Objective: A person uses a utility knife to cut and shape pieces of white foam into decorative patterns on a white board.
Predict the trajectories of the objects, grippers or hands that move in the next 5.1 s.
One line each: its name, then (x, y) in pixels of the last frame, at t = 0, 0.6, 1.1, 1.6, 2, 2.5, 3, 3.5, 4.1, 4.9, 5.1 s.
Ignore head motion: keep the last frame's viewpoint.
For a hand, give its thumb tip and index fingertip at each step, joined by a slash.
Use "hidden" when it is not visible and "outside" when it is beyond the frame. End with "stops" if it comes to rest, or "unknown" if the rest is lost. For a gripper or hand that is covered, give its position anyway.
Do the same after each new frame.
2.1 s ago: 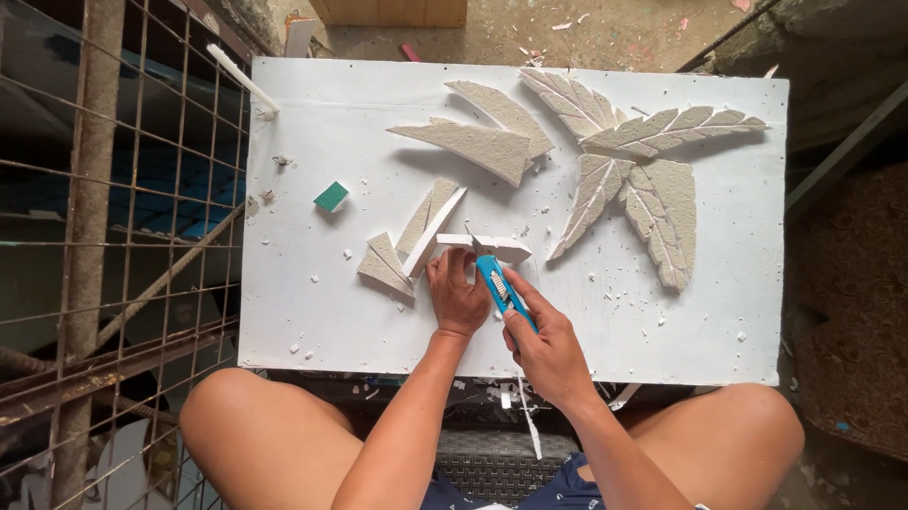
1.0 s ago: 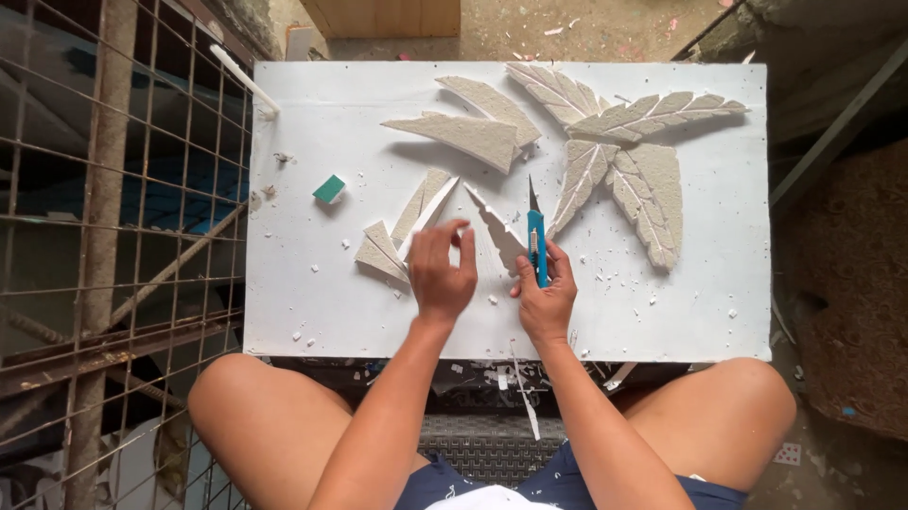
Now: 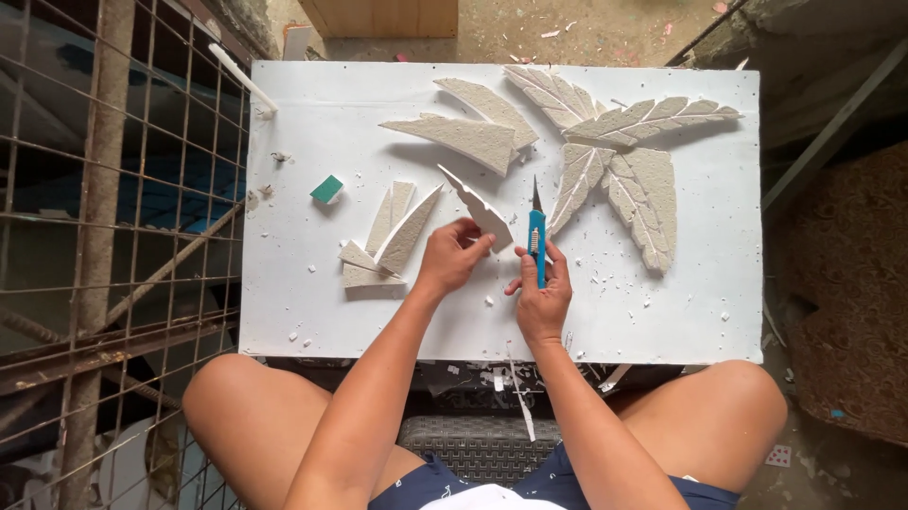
blue utility knife: (536, 242) (509, 250) (499, 242) (495, 234) (508, 258) (512, 257) (511, 262) (505, 257) (510, 204) (549, 281) (564, 351)
small notched foam leaf: (480, 211) (460, 202) (458, 201) (455, 201) (460, 204) (457, 204) (458, 204) (458, 201) (474, 205) (483, 217) (488, 217)
left hand: (497, 239)/(489, 232) (481, 226)/(477, 219) (481, 225)/(478, 222) (481, 225)/(476, 222) (479, 225)/(476, 223) (479, 225)/(475, 221) (479, 225)/(478, 222) (479, 226)/(476, 223) (478, 235)/(481, 231) stops
right hand: (527, 256)/(536, 240) (517, 280)/(515, 236) (513, 279)/(505, 237) (510, 270)/(501, 230) (521, 292)/(515, 250) (519, 278)/(517, 243) (521, 279)/(517, 248) (514, 273)/(510, 245) (492, 229)/(511, 206) (528, 308)/(540, 295) (553, 369)/(558, 349)

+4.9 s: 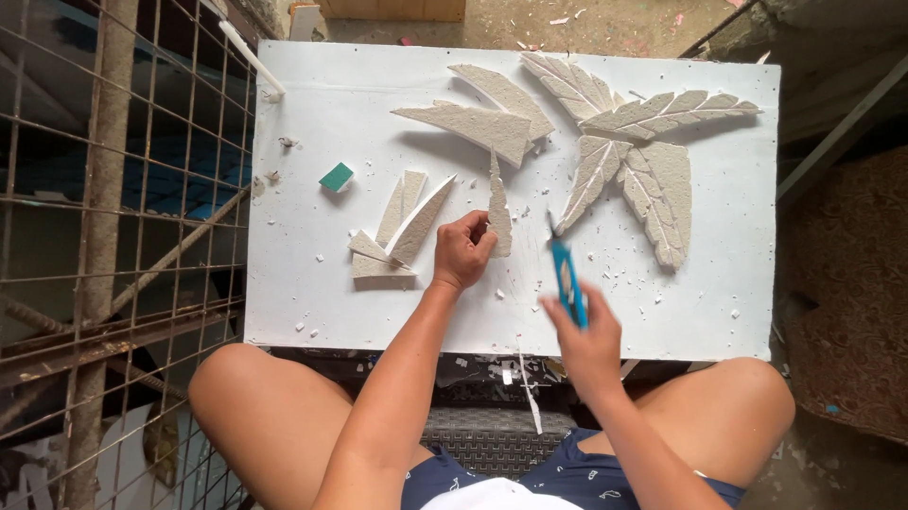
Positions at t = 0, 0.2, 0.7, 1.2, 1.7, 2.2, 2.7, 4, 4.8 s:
blue utility knife: (566, 278) (579, 348) (560, 251) (555, 246) (532, 230) (511, 218) (509, 218) (510, 227) (508, 217)
left hand: (490, 235)/(492, 235) (493, 235)/(497, 237) (485, 245)/(481, 226) (504, 257)/(502, 221) (506, 270)/(508, 230) stops
right hand: (544, 304)/(555, 291) (568, 366)/(572, 345) (546, 268)/(554, 262) (555, 270)/(551, 251) (539, 257)/(539, 220) (523, 249)/(520, 213) (523, 250)/(518, 215) (526, 262)/(521, 222) (525, 250)/(518, 212)

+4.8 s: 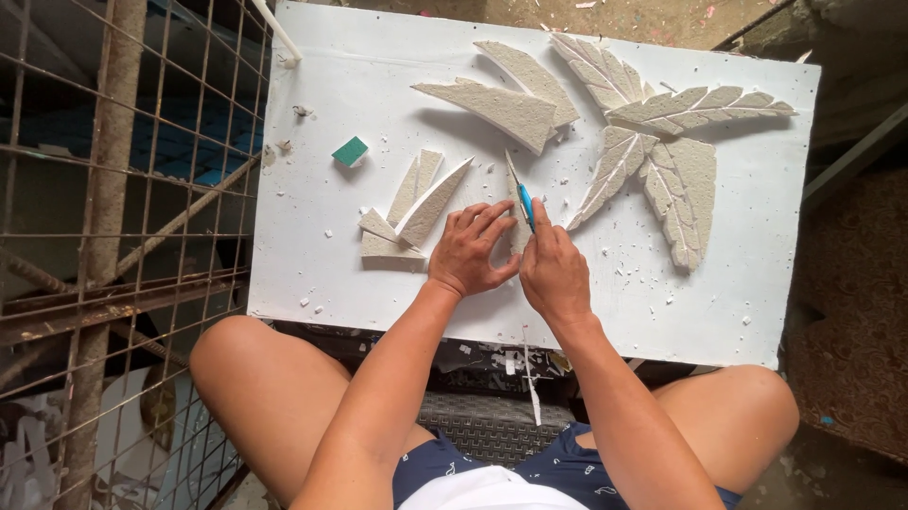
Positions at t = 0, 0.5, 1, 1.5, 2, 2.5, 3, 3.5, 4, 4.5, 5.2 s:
blue utility knife: (526, 205) (528, 205) (531, 217) (530, 226) (533, 230) (536, 246) (542, 267) (547, 295) (571, 293) (536, 206) (531, 204)
right hand: (541, 241)/(537, 201) (540, 241)/(538, 200) (543, 253)/(540, 213) (543, 260)/(541, 223) (546, 265)/(543, 227) (549, 283)/(546, 243) (554, 305)/(551, 264) (559, 337)/(555, 293) (572, 316)/(576, 278) (546, 227)/(544, 198) (544, 231)/(541, 200)

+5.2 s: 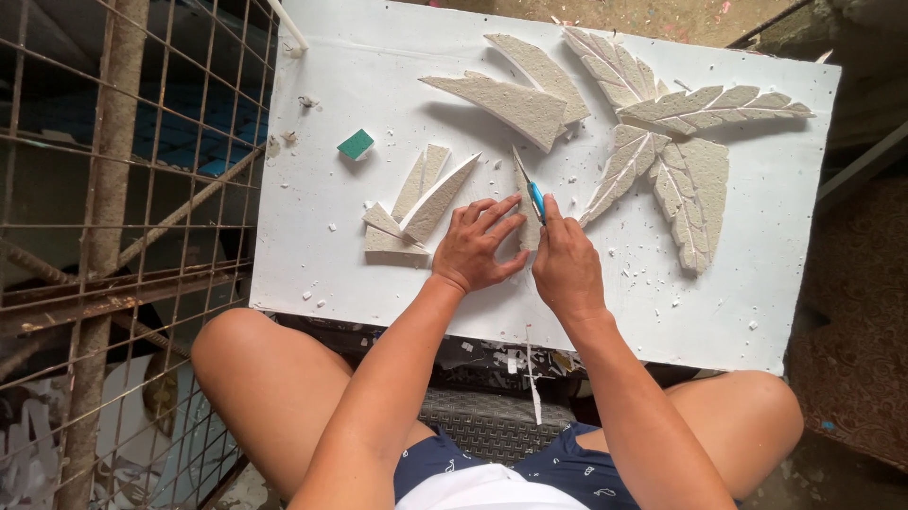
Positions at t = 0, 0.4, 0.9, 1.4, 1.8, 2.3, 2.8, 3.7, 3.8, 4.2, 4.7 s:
blue utility knife: (538, 203) (540, 214) (542, 233) (549, 269) (551, 296) (555, 217) (547, 208) (542, 205) (539, 203) (541, 205) (545, 215)
right hand: (551, 231)/(548, 199) (554, 243)/(552, 211) (553, 262)/(554, 231) (557, 303)/(559, 269) (557, 330)/(560, 295) (556, 231)/(558, 204) (551, 216)/(552, 192) (549, 227)/(548, 201) (549, 228)/(548, 202) (550, 230)/(549, 205) (555, 238)/(553, 212)

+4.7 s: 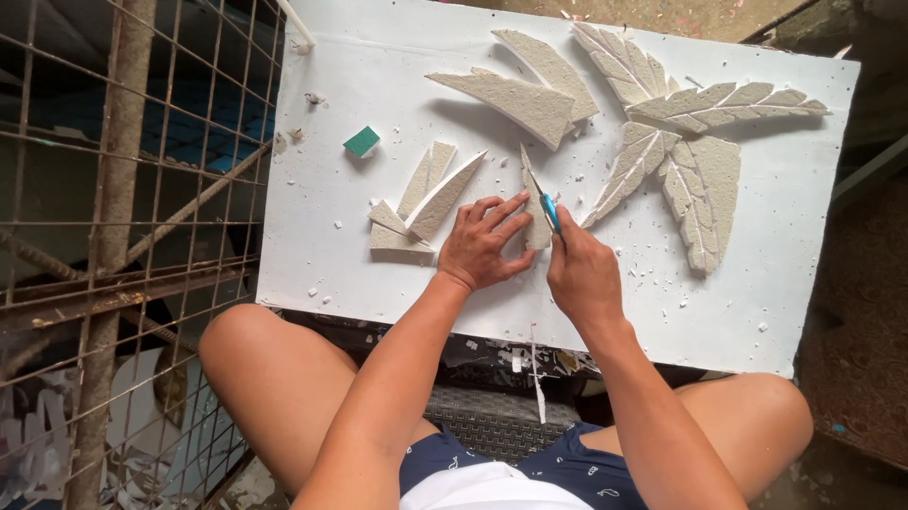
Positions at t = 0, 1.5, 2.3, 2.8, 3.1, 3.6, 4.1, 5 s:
blue utility knife: (550, 214) (578, 232) (577, 183) (567, 221) (554, 195) (567, 226) (545, 216) (530, 218)
small notched foam leaf: (535, 203) (533, 207) (554, 256) (532, 249) (516, 227) (516, 222) stops
left hand: (533, 251)/(530, 219) (530, 259)/(531, 220) (521, 246)/(527, 214) (522, 240)/(524, 205) (515, 220)/(511, 199) (516, 216)/(507, 204) (510, 212)/(508, 198) (510, 208)/(512, 177)
right hand: (560, 238)/(559, 211) (540, 240)/(554, 243) (572, 220)/(570, 201) (550, 247)/(554, 237) (537, 226)/(545, 209) (559, 250)/(560, 227) (539, 238)/(550, 198) (533, 238)/(533, 199)

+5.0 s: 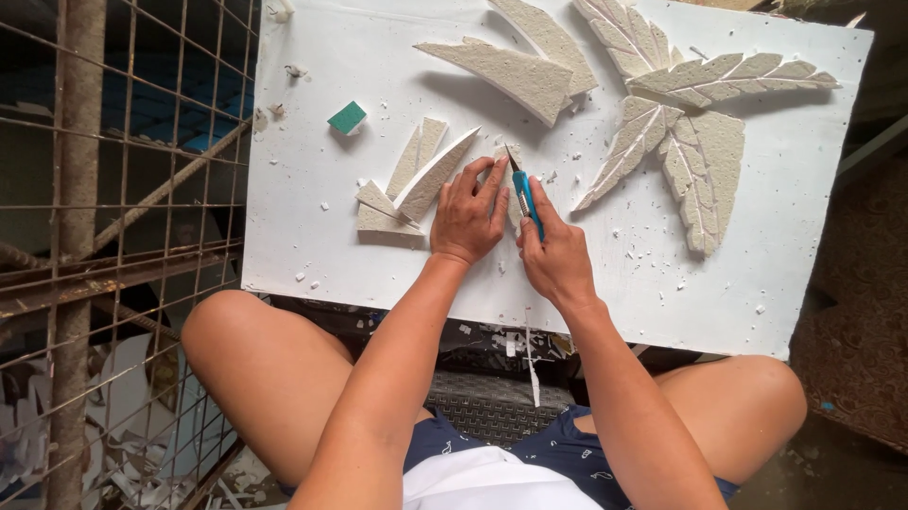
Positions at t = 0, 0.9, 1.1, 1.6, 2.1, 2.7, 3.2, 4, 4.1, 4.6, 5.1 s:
blue utility knife: (526, 200) (524, 196) (522, 194) (525, 197) (529, 207) (532, 215) (534, 225) (538, 242) (538, 239) (536, 248) (537, 254)
right hand: (529, 220)/(529, 180) (530, 222)/(529, 179) (529, 221)/(527, 179) (534, 222)/(530, 181) (540, 231)/(534, 192) (542, 238)/(536, 200) (543, 248)/(537, 210) (546, 265)/(539, 226) (545, 264)/(539, 224) (541, 272)/(537, 229) (545, 279)/(539, 237)

